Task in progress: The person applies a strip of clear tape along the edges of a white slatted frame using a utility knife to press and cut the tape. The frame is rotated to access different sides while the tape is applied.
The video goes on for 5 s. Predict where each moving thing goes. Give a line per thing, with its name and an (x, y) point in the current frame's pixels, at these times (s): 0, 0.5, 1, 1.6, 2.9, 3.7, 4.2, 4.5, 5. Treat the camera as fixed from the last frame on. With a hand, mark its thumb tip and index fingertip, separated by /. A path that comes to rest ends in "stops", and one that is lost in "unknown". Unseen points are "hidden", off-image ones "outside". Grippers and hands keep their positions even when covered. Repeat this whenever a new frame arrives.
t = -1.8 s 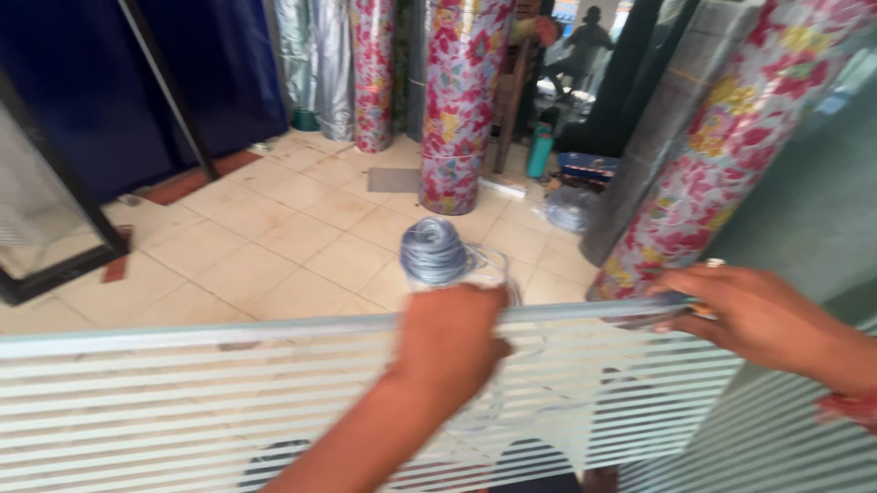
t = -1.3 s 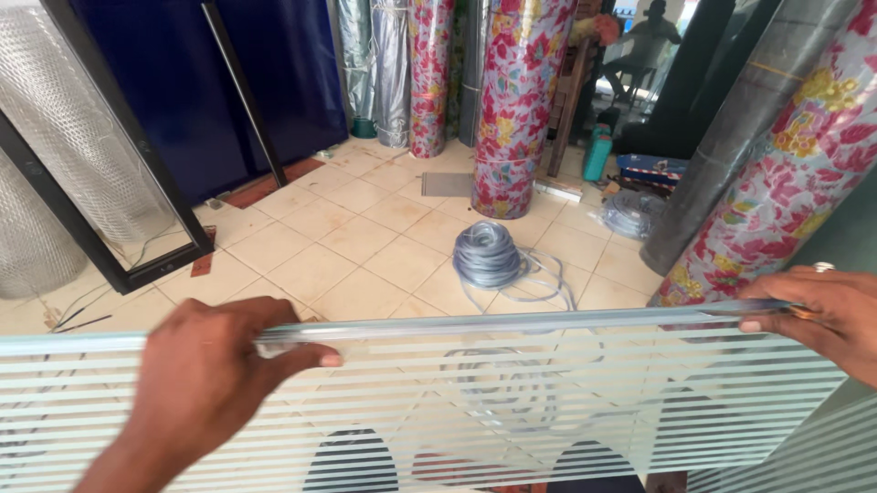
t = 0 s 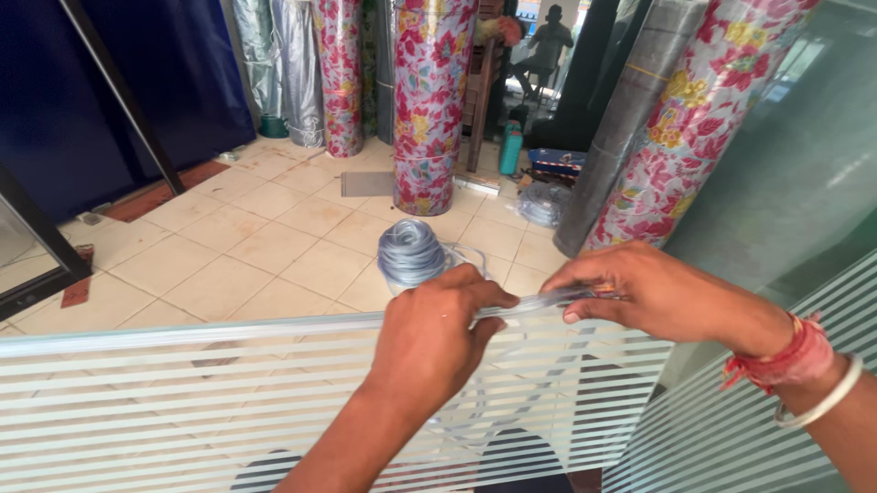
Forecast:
white striped glass panel: (302, 408) (300, 413) (311, 412) (314, 404) (367, 407) (363, 402) (357, 399) (365, 399) (402, 384)
clear edging tape strip: (528, 304) (531, 293) (548, 302) (551, 305) (608, 313) (614, 317) (649, 301) (642, 295) (637, 304)
orange-handled utility knife: (582, 293) (641, 221) (623, 280) (608, 293) (668, 309) (655, 327) (745, 310) (713, 289) (715, 303)
left hand: (498, 329)/(509, 307) (483, 329)/(496, 304) (521, 334)/(523, 315) (524, 324)/(534, 309) (566, 340)/(576, 318) (567, 331)/(593, 315) (593, 327)/(626, 306) (588, 324)/(620, 305) (586, 328)/(617, 304)
right hand: (568, 318)/(543, 289) (608, 271)/(590, 253) (610, 293)/(551, 279) (617, 296)/(565, 286) (673, 306)/(624, 289) (691, 323)/(624, 294) (695, 318)/(675, 286) (716, 301)/(652, 276) (704, 309)/(636, 287)

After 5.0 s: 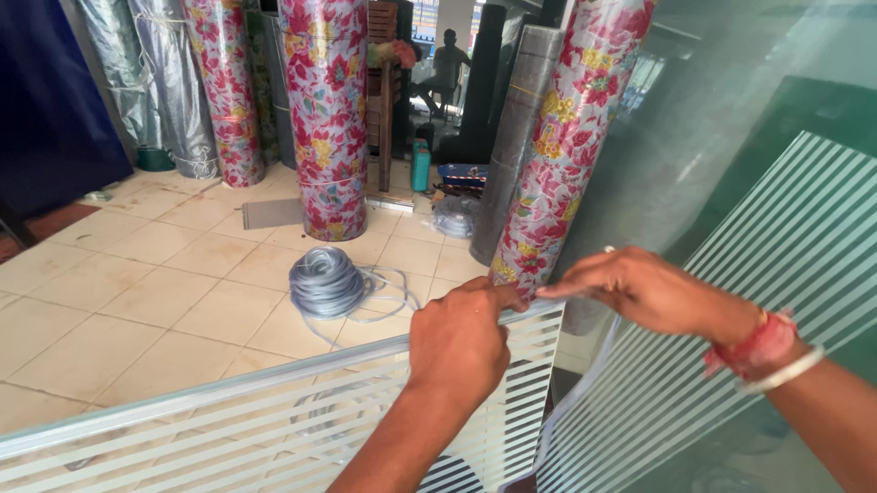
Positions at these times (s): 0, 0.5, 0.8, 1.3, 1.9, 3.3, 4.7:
white striped glass panel: (315, 431) (322, 428) (319, 429) (219, 469) (306, 424) (357, 427) (345, 416)
clear edging tape strip: (537, 307) (545, 316) (551, 316) (562, 310) (549, 311) (577, 333) (580, 325)
orange-handled utility knife: (601, 296) (604, 308) (606, 316) (608, 301) (609, 291) (618, 324) (600, 347)
left hand: (495, 338)/(520, 310) (502, 342)/(526, 319) (529, 335)/(534, 321) (535, 324)/(523, 313) (510, 354)/(490, 326) (552, 345)/(559, 332) (543, 332)/(557, 317)
right hand: (593, 303)/(535, 291) (616, 323)/(555, 294) (590, 329)/(555, 298) (579, 316)/(570, 299) (580, 313)/(561, 305) (589, 344)/(571, 338) (630, 377)/(604, 332)

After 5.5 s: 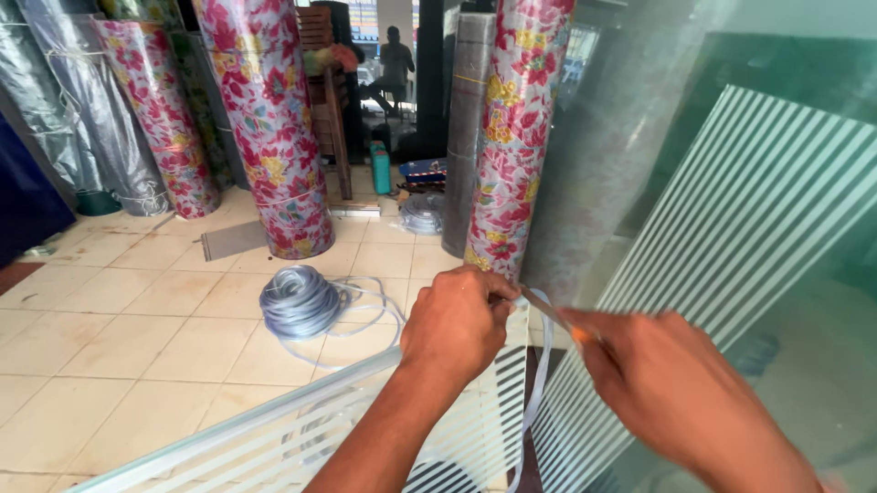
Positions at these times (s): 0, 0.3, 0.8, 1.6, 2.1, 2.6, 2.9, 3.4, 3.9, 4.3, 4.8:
white striped glass panel: (302, 445) (326, 444) (317, 448) (355, 435) (346, 441) (331, 451) (341, 442) (339, 440) (366, 413) (376, 404) (363, 414)
clear edging tape strip: (537, 299) (539, 311) (545, 300) (537, 300) (541, 304) (546, 300) (559, 305) (557, 299) (551, 301) stops
orange-handled utility knife: (565, 323) (556, 310) (598, 258) (572, 276) (569, 285) (582, 312) (575, 349) (564, 329) (569, 347) (535, 316) (535, 323)
left hand: (509, 309)/(516, 295) (525, 314)/(532, 299) (519, 314)/(521, 297) (523, 322)/(517, 309) (527, 314)/(518, 310) (531, 309)/(520, 305) (529, 308)/(518, 297) (536, 301)/(525, 298) (527, 305)/(515, 298) (521, 307)/(512, 298) (519, 302)/(509, 293)
right hand: (584, 341)/(557, 306) (557, 326)/(532, 292) (580, 305)/(576, 284) (557, 295)/(546, 285) (561, 306)/(553, 297) (611, 359)/(597, 315) (598, 400)/(591, 337) (578, 366)/(568, 311) (593, 381)/(572, 326) (557, 359)/(549, 307) (552, 361)/(547, 306)

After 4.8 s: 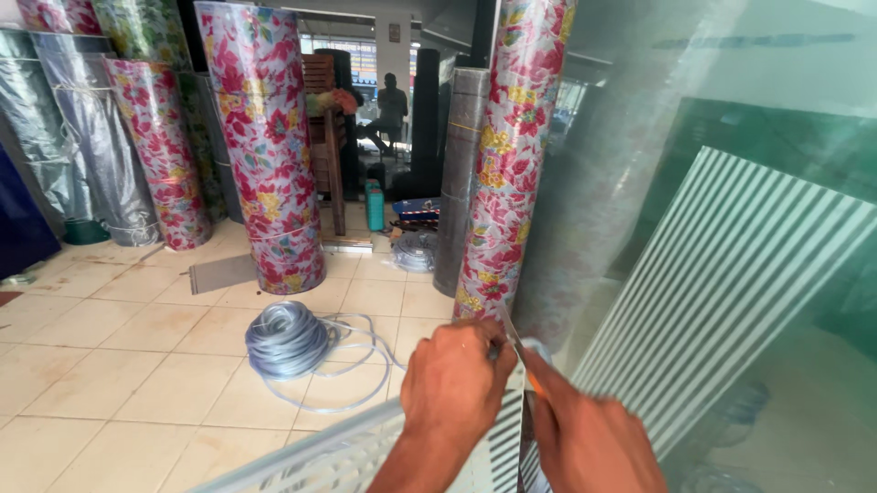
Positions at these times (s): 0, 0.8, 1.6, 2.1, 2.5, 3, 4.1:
white striped glass panel: (349, 463) (310, 475) (311, 472) (290, 484) (289, 470) (311, 472) (328, 460)
clear edging tape strip: (536, 346) (525, 341) (524, 345) (513, 341) (501, 339) (505, 328) (501, 369)
orange-handled utility knife: (526, 367) (518, 364) (531, 391) (583, 359) (546, 347) (546, 317) (531, 404)
left hand: (510, 347)/(501, 337) (502, 338)/(490, 334) (500, 342)/(489, 338) (493, 333)/(490, 331) (491, 355)/(478, 333) (492, 377)/(462, 348) (472, 382)/(473, 355)
right hand: (544, 407)/(539, 350) (532, 405)/(524, 351) (535, 435)/(538, 362) (630, 374)/(594, 363) (510, 371)/(517, 349) (522, 329)/(502, 319) (498, 394)/(483, 371)

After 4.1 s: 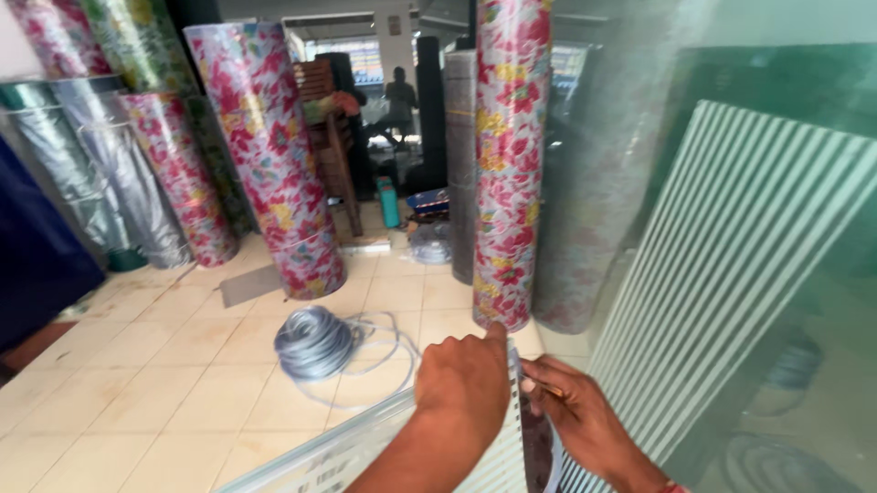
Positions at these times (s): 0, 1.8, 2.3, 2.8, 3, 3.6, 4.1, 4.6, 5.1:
white striped glass panel: (349, 459) (301, 399) (382, 297) (382, 340) (368, 363) (337, 364) (333, 335) (343, 338) (329, 349)
clear edging tape strip: (514, 356) (579, 202) (569, 196) (531, 244) (325, 182) (279, 224) (274, 212) (293, 211) (272, 205)
orange-handled utility knife: (548, 389) hidden hidden (426, 150) (390, 194) (361, 211) (352, 186) (363, 188) (337, 173)
left hand: (485, 372)/(485, 344) outside (265, 429)/(255, 434) outside/(328, 490) outside (200, 289)/(150, 232) (224, 247)/(198, 228) (263, 238)/(242, 216) (257, 230)/(230, 205)
right hand: (513, 382)/(496, 360) (562, 263)/(548, 257) (488, 143)/(489, 134) (409, 177)/(421, 153) (397, 212)/(394, 188) (346, 243)/(344, 222) (325, 226)/(325, 210) (343, 215)/(330, 210) (332, 203)/(299, 188)

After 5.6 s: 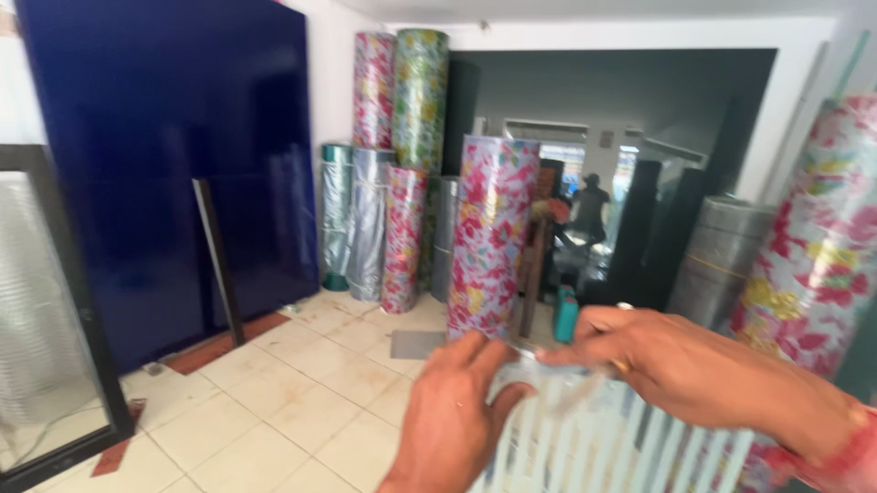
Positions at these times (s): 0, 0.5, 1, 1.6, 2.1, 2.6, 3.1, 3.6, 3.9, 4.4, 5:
white striped glass panel: (596, 452) (590, 473) (586, 455) (593, 470) (575, 478) (574, 474) outside outside (571, 492) (552, 475) (551, 492)
clear edging tape strip: (537, 367) (539, 372) (571, 361) (586, 362) (581, 365) (580, 365) (633, 367) (640, 360) (641, 374) (638, 376) (672, 386)
orange-handled utility knife: (589, 388) (582, 409) (595, 381) (672, 339) (630, 385) (617, 387) (723, 350) (728, 359) (702, 373) (698, 391) (793, 468)
left hand: (523, 391)/(512, 359) (535, 386)/(526, 361) (562, 380)/(552, 351) (554, 395)/(545, 364) (579, 383)/(565, 360) (574, 382)/(562, 359) (609, 388)/(593, 364) (607, 381)/(615, 355) (626, 388)/(629, 372) (617, 392)/(615, 369) (606, 397)/(627, 374)
right hand: (618, 369)/(534, 356) (626, 374)/(551, 355) (620, 377)/(569, 343) (638, 363)/(613, 347) (654, 373)/(591, 353) (641, 382)/(588, 351) (697, 376)/(668, 354) (707, 374)/(665, 348) (725, 382)/(655, 364) (732, 395)/(646, 367) (758, 448)/(728, 393)

